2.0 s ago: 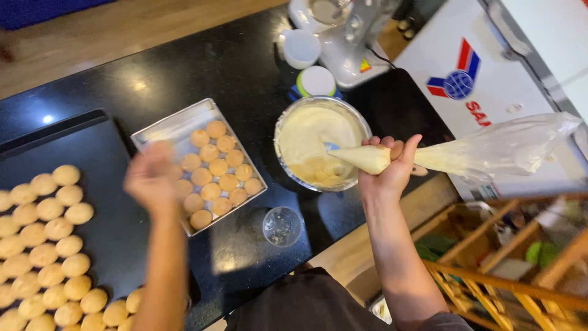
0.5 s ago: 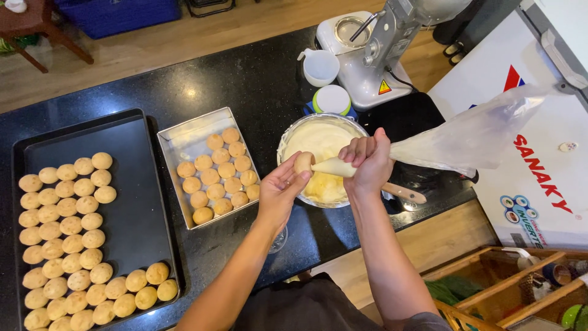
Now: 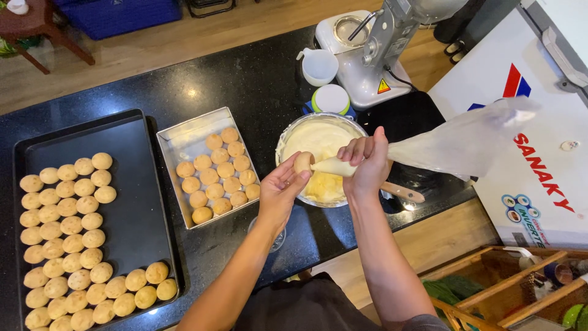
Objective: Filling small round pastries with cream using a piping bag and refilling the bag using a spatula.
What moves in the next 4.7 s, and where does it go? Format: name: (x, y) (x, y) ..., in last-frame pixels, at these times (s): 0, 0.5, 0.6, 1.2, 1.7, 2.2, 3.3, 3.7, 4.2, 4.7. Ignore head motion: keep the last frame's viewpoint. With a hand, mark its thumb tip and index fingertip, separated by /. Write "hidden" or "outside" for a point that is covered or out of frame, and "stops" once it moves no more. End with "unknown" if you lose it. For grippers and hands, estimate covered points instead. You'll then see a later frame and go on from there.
clear plastic piping bag: (432, 150) (423, 152) (423, 151) (428, 154) (443, 179) (418, 180) (383, 146) (417, 160) stops
small round golden pastry: (303, 164) (303, 164) (303, 164) (306, 167) (254, 155) hidden (200, 153) stops
small round golden pastry: (106, 194) (106, 194) (106, 194) (106, 194) (106, 194) (106, 194) (234, 162) (276, 166) (289, 172) (292, 171)
left hand: (308, 174)/(301, 153) (308, 175)/(301, 154) (308, 175)/(301, 154) (305, 171)/(305, 161) (247, 154)/(248, 147) (206, 153)/(199, 161) (225, 166)/(226, 154) (270, 177)/(273, 157) (292, 184)/(286, 160) (296, 181)/(291, 160)
right hand: (383, 128)/(370, 160) (375, 131)/(364, 164) (375, 132)/(366, 164) (384, 136)/(375, 163) (414, 156)/(401, 177) (416, 163)/(403, 188) (352, 124)/(340, 155) (371, 130)/(351, 164) (364, 130)/(353, 167) (370, 132)/(356, 167)

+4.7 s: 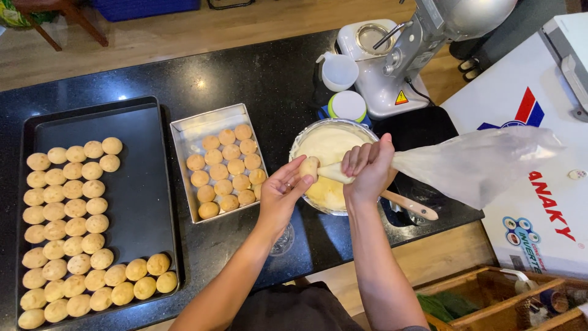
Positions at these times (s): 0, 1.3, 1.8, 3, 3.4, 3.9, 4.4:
clear plastic piping bag: (436, 164) (424, 159) (434, 168) (452, 207) (444, 204) (413, 202) (253, 254)
small round golden pastry: (309, 168) (312, 168) (317, 171) hidden (196, 149) (196, 151) (193, 147)
left hand: (310, 179)/(306, 157) (312, 179)/(308, 157) (318, 182)/(313, 159) (224, 169)/(232, 140) (192, 159)/(200, 134) (192, 156)/(197, 141) (218, 213)/(217, 186)
right hand: (391, 135)/(373, 169) (381, 136)/(371, 155) (395, 146)/(381, 174) (435, 178)/(414, 202) (425, 178)/(405, 205) (379, 177)/(362, 209) (265, 239)/(265, 221)

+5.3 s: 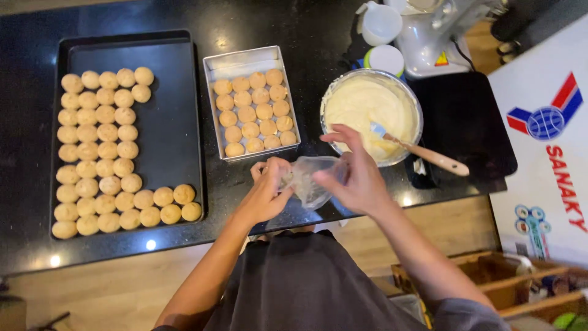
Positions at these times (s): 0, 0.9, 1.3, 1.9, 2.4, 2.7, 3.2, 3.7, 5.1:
clear plastic piping bag: (311, 179) (315, 180) (321, 184) (311, 195) (309, 187) (309, 189) (318, 191) (345, 190) (326, 129)
blue spatula with wooden handle: (415, 150) (415, 150) (415, 150) (415, 150) (415, 150) (425, 149) (425, 105) (420, 98) (505, 96)
clear plastic cup: (306, 182) (306, 182) (306, 182) (306, 182) (306, 182) (310, 188) (319, 188) (347, 185) (351, 141)
left hand: (291, 191)/(288, 168) (275, 176)/(277, 170) (266, 184)/(271, 181) (267, 183)/(274, 185) (259, 198)/(270, 193) (307, 208)/(293, 184) (326, 204)/(322, 184) (352, 205)/(342, 167) (334, 161)/(329, 120)
right hand: (326, 169)/(339, 133) (354, 153)/(360, 156) (365, 161)/(368, 161) (349, 178)/(336, 179) (395, 180)/(383, 178) (454, 142)/(461, 162) (450, 111)/(467, 113) (434, 108)/(460, 113) (540, 92)/(539, 106)

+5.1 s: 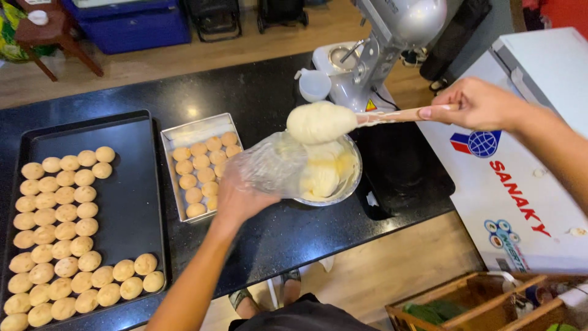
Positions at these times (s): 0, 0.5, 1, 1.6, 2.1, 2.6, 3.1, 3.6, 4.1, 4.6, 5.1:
clear plastic piping bag: (271, 165) (287, 203) (269, 221) (273, 230) (280, 223) (227, 159) (299, 169) (276, 195) (267, 199) (249, 204) (262, 216)
blue spatula with wooden handle: (372, 118) (305, 177) (272, 219) (356, 163) (342, 186) (360, 139) (357, 123) (286, 185) (295, 192) (280, 209) (356, 171)
clear plastic cup: (276, 167) (280, 208) (248, 224) (267, 226) (279, 215) (236, 157) (305, 176) (266, 208) (256, 217) (232, 216) (253, 231)
left hand: (279, 191)/(268, 157) (298, 229)/(281, 186) (275, 248)/(253, 209) (291, 246)/(280, 221) (298, 237)/(283, 208) (248, 181)/(229, 144) (314, 194)/(295, 154) (293, 216)/(270, 179) (286, 220)/(263, 184) (268, 225)/(243, 191) (273, 226)/(254, 192)
right hand: (423, 114)/(430, 124) (325, 170)/(351, 146) (325, 207)/(345, 201) (369, 161)/(390, 155) (362, 187)/(376, 201) (398, 145)/(407, 159) (383, 110)/(427, 94) (317, 174)/(341, 168) (338, 195)/(372, 186) (350, 205)/(375, 192) (418, 169)/(425, 156)

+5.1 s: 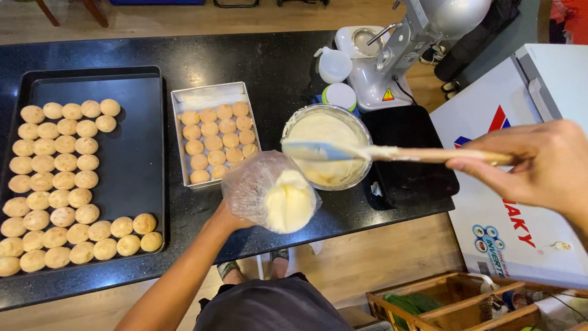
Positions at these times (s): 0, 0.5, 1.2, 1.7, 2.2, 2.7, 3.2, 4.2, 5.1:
clear plastic piping bag: (274, 193) (267, 194) (256, 209) (258, 207) (237, 170) (276, 124) (300, 158) (257, 168) (265, 218)
blue spatula with wooden handle: (390, 154) (364, 188) (371, 152) (360, 173) (349, 167) (415, 110) (391, 119) (353, 165) (365, 180)
clear plastic cup: (280, 200) (269, 190) (260, 205) (264, 201) (253, 166) (296, 123) (310, 161) (260, 193) (265, 218)
left hand: (285, 204)/(270, 168) (278, 218)/(269, 169) (267, 234)/(255, 196) (270, 230)/(257, 196) (250, 196)/(231, 154) (286, 151)/(267, 102) (316, 186)/(298, 143) (286, 194)/(260, 154) (277, 239)/(258, 208)
right hand: (450, 160)/(458, 148) (460, 194)/(444, 167) (372, 153)/(399, 153) (365, 175)/(387, 185) (374, 177)/(384, 194) (476, 121)/(491, 138) (429, 121)/(499, 90) (424, 171)/(429, 148) (351, 217)/(329, 228)

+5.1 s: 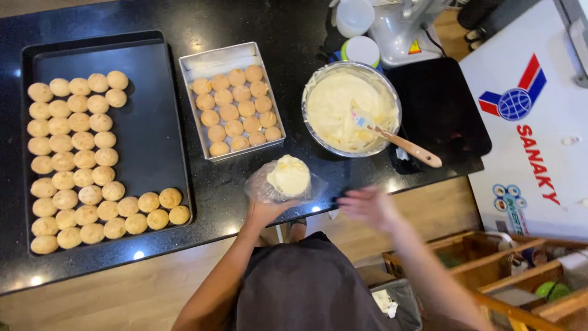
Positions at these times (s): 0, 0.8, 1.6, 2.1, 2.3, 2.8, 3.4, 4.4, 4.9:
clear plastic piping bag: (286, 181) (297, 167) (316, 168) (398, 121) (365, 89) (401, 64) (401, 107) hidden hidden
left hand: (298, 202)/(277, 171) (249, 168)/(261, 161) (298, 173)/(294, 164) (388, 103)/(375, 83) (442, 64)/(444, 39) (377, 98)/(382, 48) (385, 128)/(384, 93) (115, 152)/(101, 147) (149, 191)/(137, 187)
right hand: (374, 178)/(350, 189) (348, 147)/(329, 139) (282, 197)/(291, 166) (337, 159)/(333, 101) (357, 86)/(345, 52) (433, 35)/(397, 24) (416, 91)/(390, 88) unknown

